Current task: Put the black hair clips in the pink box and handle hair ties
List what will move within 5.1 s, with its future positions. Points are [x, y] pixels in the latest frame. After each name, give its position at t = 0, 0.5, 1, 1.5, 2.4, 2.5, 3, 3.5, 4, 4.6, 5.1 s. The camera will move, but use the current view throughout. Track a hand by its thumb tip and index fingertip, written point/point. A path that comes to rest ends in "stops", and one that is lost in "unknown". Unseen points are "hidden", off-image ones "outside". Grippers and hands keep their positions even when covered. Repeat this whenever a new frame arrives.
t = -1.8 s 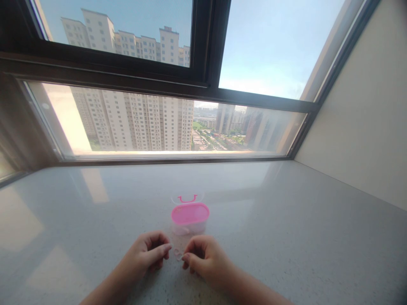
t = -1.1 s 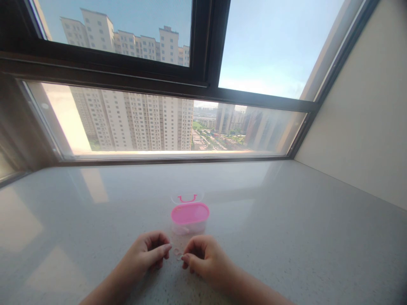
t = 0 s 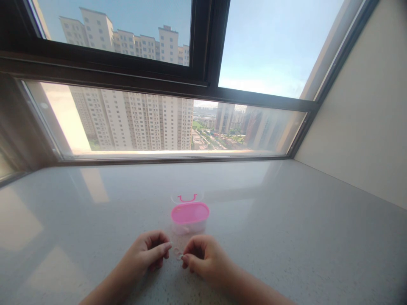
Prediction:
left hand: [174, 244]/[169, 252] [174, 245]/[168, 252] [173, 244]/[169, 252] [173, 244]/[168, 253] [172, 247]/[168, 254] [172, 247]/[168, 254] [171, 248]/[169, 252] stops

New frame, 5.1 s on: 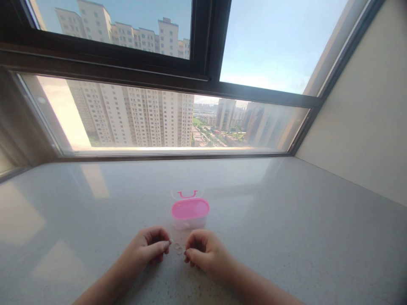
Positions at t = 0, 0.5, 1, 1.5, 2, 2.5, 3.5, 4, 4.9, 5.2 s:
left hand: [170, 246]/[169, 247] [169, 247]/[169, 248] [170, 247]/[169, 248] [170, 248]/[168, 250] [169, 248]/[168, 250] [169, 249]/[168, 251] [168, 249]/[167, 251] [167, 250]/[166, 252] [166, 252]/[167, 253] [166, 254]/[166, 255]

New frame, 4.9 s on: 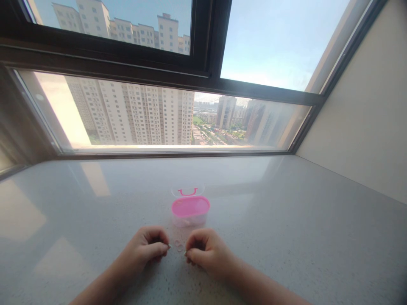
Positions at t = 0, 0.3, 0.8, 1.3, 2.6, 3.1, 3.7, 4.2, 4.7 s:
left hand: [166, 249]/[168, 250] [166, 251]/[167, 252] [171, 246]/[169, 249] [171, 244]/[169, 247] [169, 246]/[167, 248] [174, 245]/[172, 251] [177, 244]/[176, 251] [176, 243]/[174, 250] [174, 241]/[172, 248]
right hand: [192, 256]/[187, 258] [191, 256]/[187, 259] [190, 254]/[187, 255] [189, 254]/[187, 253] [190, 253]/[186, 254] [186, 248]/[186, 250] [185, 248]/[185, 249] [186, 248]/[187, 249] [188, 246]/[187, 247]

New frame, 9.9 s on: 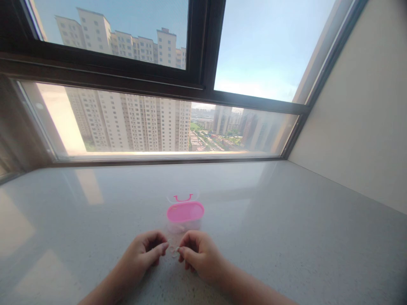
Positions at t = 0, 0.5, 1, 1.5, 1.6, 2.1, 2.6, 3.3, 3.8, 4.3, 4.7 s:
small pale elastic hair tie: [174, 247] [174, 248] [173, 248] [174, 247] [174, 247] [174, 247] [173, 248] [173, 259] [174, 254] [174, 256] [174, 257]
left hand: [170, 245]/[165, 254] [169, 245]/[166, 253] [169, 245]/[166, 253] [169, 244]/[166, 253] [169, 245]/[165, 254] [170, 245]/[166, 254] [170, 247]/[168, 256] [169, 256]/[172, 263] [170, 255]/[173, 260] [171, 254]/[174, 261] [168, 257]/[171, 263]
right hand: [180, 251]/[180, 252] [180, 251]/[180, 252] [180, 252]/[181, 253] [180, 252]/[181, 253] [180, 252]/[181, 253] [180, 253]/[180, 254] [179, 254]/[179, 254] [176, 266]/[173, 265] [178, 257]/[178, 258] [177, 262]/[175, 260] [175, 259]/[176, 261]

